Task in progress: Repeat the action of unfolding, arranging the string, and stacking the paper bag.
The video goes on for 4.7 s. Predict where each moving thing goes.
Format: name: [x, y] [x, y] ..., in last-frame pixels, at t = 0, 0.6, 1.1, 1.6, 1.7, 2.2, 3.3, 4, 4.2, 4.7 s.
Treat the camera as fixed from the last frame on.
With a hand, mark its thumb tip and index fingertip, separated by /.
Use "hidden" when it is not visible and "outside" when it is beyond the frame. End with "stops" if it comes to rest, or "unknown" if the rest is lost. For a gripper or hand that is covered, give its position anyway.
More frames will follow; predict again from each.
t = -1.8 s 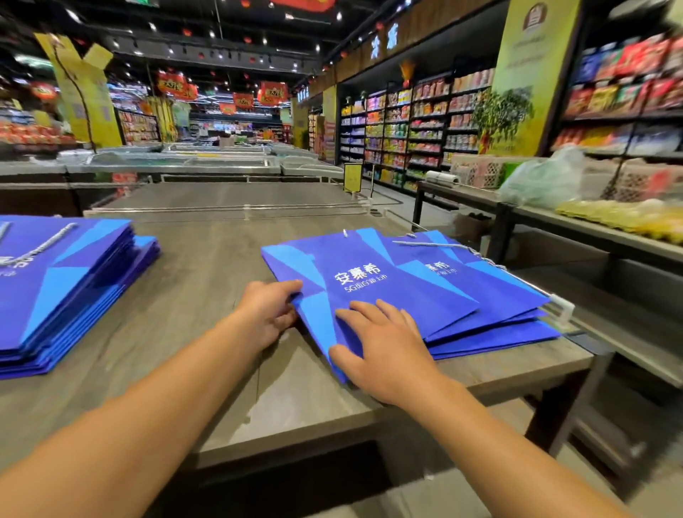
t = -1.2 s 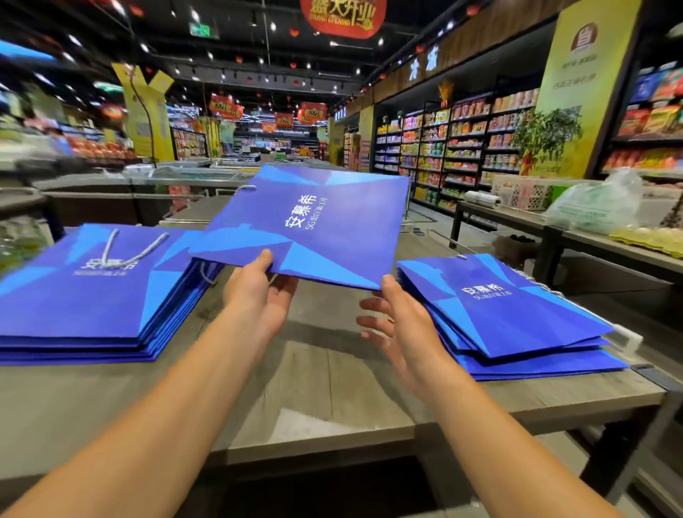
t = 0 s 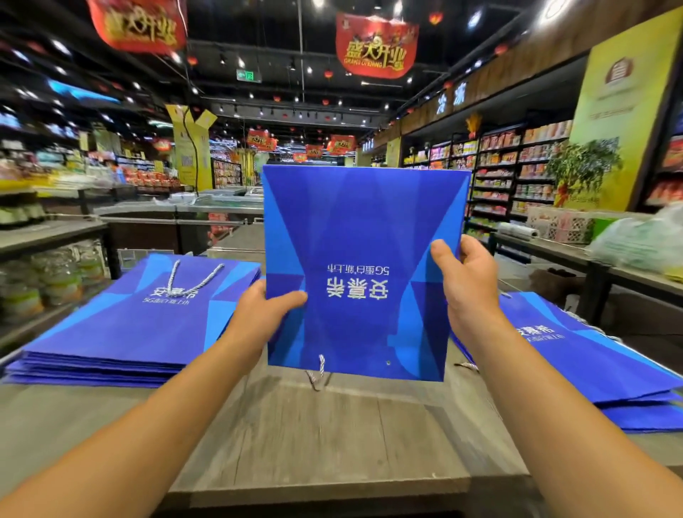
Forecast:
blue paper bag with white rope handles: [363, 272] [353, 145] [334, 257] [329, 323] [325, 324] [321, 322] [322, 329] [326, 327] [327, 326] [331, 325]
left hand: [305, 299]/[296, 283] [278, 202]/[275, 176] [275, 292]/[277, 269] [299, 341]/[296, 321] [299, 344]/[298, 329] [306, 318]/[301, 334] [289, 304]/[289, 310] [300, 323]/[300, 315] [318, 340]/[320, 335] [291, 349]/[315, 341]
right hand: [434, 241]/[431, 240] [437, 186]/[434, 181] [395, 285]/[400, 283] [379, 331]/[381, 320] [350, 343]/[341, 335] [316, 330]/[318, 340] [300, 389]/[316, 379] [370, 317]/[363, 314] [363, 320]/[357, 320] [357, 333]/[354, 333]

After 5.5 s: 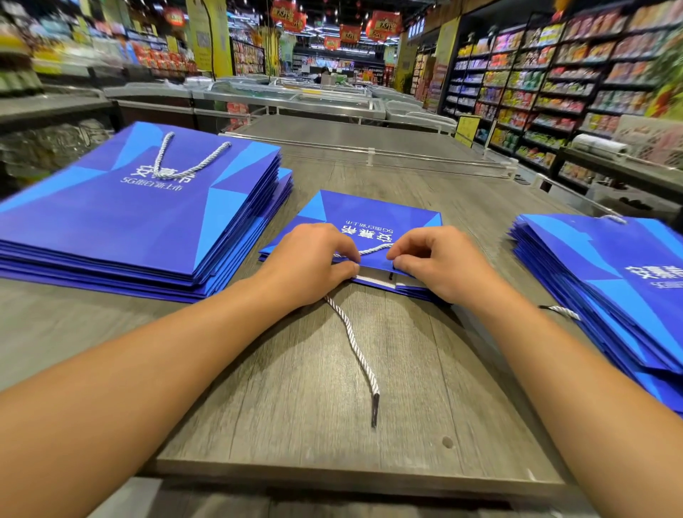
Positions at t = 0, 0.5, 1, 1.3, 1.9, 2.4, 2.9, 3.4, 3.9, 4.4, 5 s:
blue paper bag with white rope handles: [370, 235] [370, 233] [363, 234] [371, 232] [372, 245] [399, 272] [402, 279] [413, 282] [416, 277] [419, 274] [390, 230]
left hand: [360, 264]/[361, 260] [349, 236]/[348, 236] [369, 251]/[358, 261] [366, 278]/[364, 279] [369, 276]/[330, 258] [374, 296]/[360, 255] [375, 307]/[354, 243] [371, 306]/[347, 240] [378, 290]/[341, 246] [380, 293]/[341, 248] [356, 272]/[322, 250]
right hand: [392, 259]/[388, 261] [395, 247]/[385, 257] [382, 238]/[373, 244] [400, 244]/[397, 246] [379, 278]/[386, 291] [386, 283]/[392, 291] [404, 234]/[409, 227] [419, 247]/[412, 243] [431, 223]/[428, 206] [444, 245]/[441, 237] [434, 248]/[458, 227]

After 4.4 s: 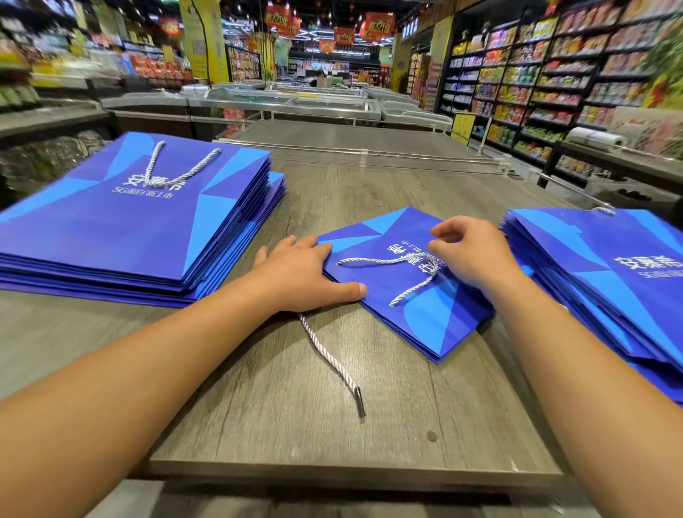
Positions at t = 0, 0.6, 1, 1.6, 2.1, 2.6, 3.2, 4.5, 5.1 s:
blue paper bag with white rope handles: [408, 272] [378, 230] [390, 215] [382, 113] [374, 100] [338, 199] [367, 222] [387, 242] [383, 243]
left hand: [368, 292]/[331, 249] [344, 272]/[313, 252] [346, 255]/[320, 234] [363, 233]/[356, 180] [302, 180]/[312, 192] [304, 215]/[307, 223] [332, 226]/[325, 263] [349, 281]/[346, 262] [354, 264]/[350, 263]
right hand: [432, 242]/[429, 234] [422, 246]/[447, 224] [444, 221]/[441, 220] [366, 210]/[368, 152] [364, 222]/[376, 164] [323, 305]/[304, 289] [306, 300]/[306, 301] [369, 252]/[361, 256] [365, 253]/[350, 260]

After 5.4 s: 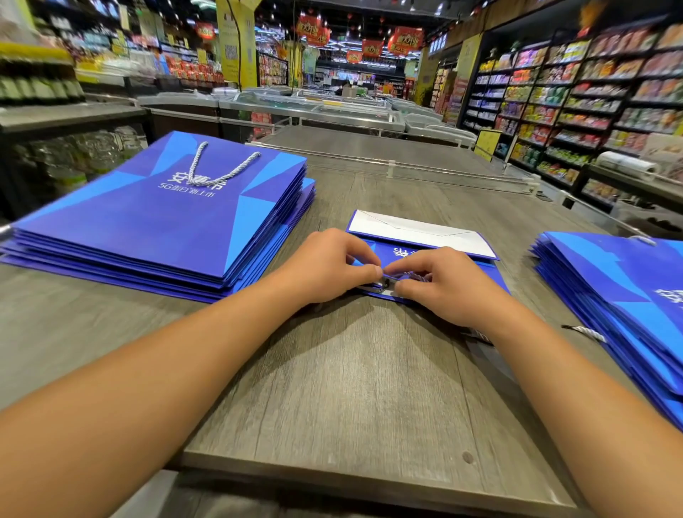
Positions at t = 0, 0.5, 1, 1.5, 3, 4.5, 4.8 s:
blue paper bag with white rope handles: [419, 257] [421, 258] [419, 259] [418, 262] [438, 297] [411, 216] [411, 190]
left hand: [383, 270]/[382, 268] [394, 266]/[381, 270] [378, 262]/[372, 271] [391, 264]/[376, 257] [396, 305]/[377, 267] [357, 216]/[339, 189] [326, 181]/[319, 166]
right hand: [395, 284]/[381, 272] [404, 260]/[399, 282] [394, 261]/[392, 261] [406, 257]/[398, 252] [448, 254]/[438, 252] [519, 203]/[488, 212] [527, 191]/[504, 187]

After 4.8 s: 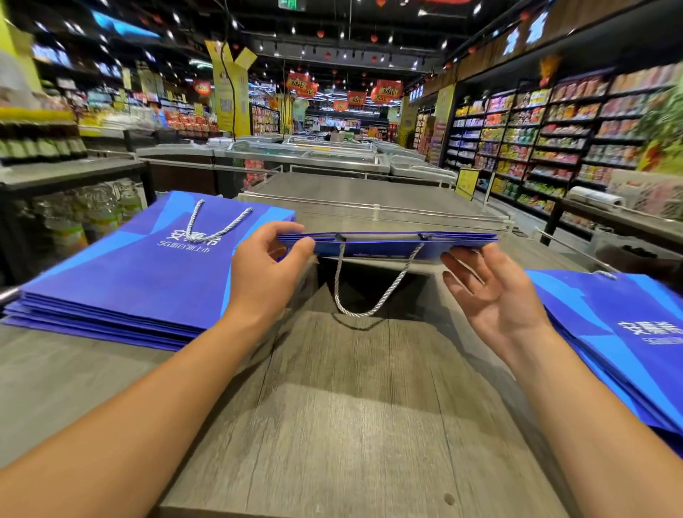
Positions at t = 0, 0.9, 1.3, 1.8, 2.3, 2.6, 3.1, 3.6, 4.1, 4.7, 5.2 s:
blue paper bag with white rope handles: [386, 244] [382, 228] [402, 224] [382, 288] [393, 335] [393, 336] [387, 337] [388, 334] [405, 285] [354, 216] [208, 220]
left hand: [311, 238]/[304, 226] [277, 208]/[281, 212] [321, 256]/[320, 231] [332, 304]/[310, 262] [352, 351]/[347, 320] [372, 340]/[353, 305] [380, 339]/[353, 299] [360, 330]/[323, 289] [353, 295]/[318, 241] [277, 219]/[261, 186] [125, 214]/[105, 191]
right hand: [486, 242]/[467, 238] [465, 246]/[451, 255] [496, 237]/[481, 256] [421, 300]/[456, 290] [393, 328]/[386, 295] [395, 330]/[384, 323] [398, 318]/[422, 309] [424, 315]/[446, 298] [475, 267]/[503, 242] [403, 257]/[439, 228] [224, 233]/[272, 205]

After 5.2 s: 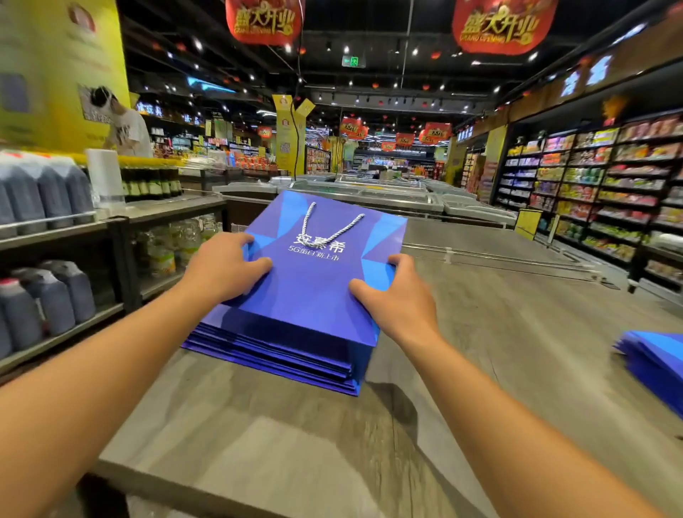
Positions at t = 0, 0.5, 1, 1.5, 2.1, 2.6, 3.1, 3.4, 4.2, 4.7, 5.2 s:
blue paper bag with white rope handles: [315, 262] [306, 289] [301, 289] [297, 283] stops
blue paper bag with white rope handles: [662, 352] [662, 352] [662, 352] [662, 352] outside [659, 366] [538, 392] [521, 381] [498, 357] stops
left hand: [269, 258]/[250, 238] [262, 288]/[252, 277] [324, 292]/[310, 267] [545, 362]/[510, 315] [641, 375]/[579, 332] [521, 344]/[533, 337] [520, 426]/[502, 438] [464, 408]/[464, 383] [479, 342]/[479, 327] [476, 327]/[491, 302] [464, 361]/[469, 353]
right hand: [354, 279]/[390, 255] [337, 305]/[359, 291] [363, 303]/[379, 279] [609, 379]/[622, 345] outside outside/[667, 415] [552, 424]/[557, 403] [560, 422]/[542, 389] [518, 368]/[499, 366] [517, 369]/[501, 367] [526, 359]/[508, 356]

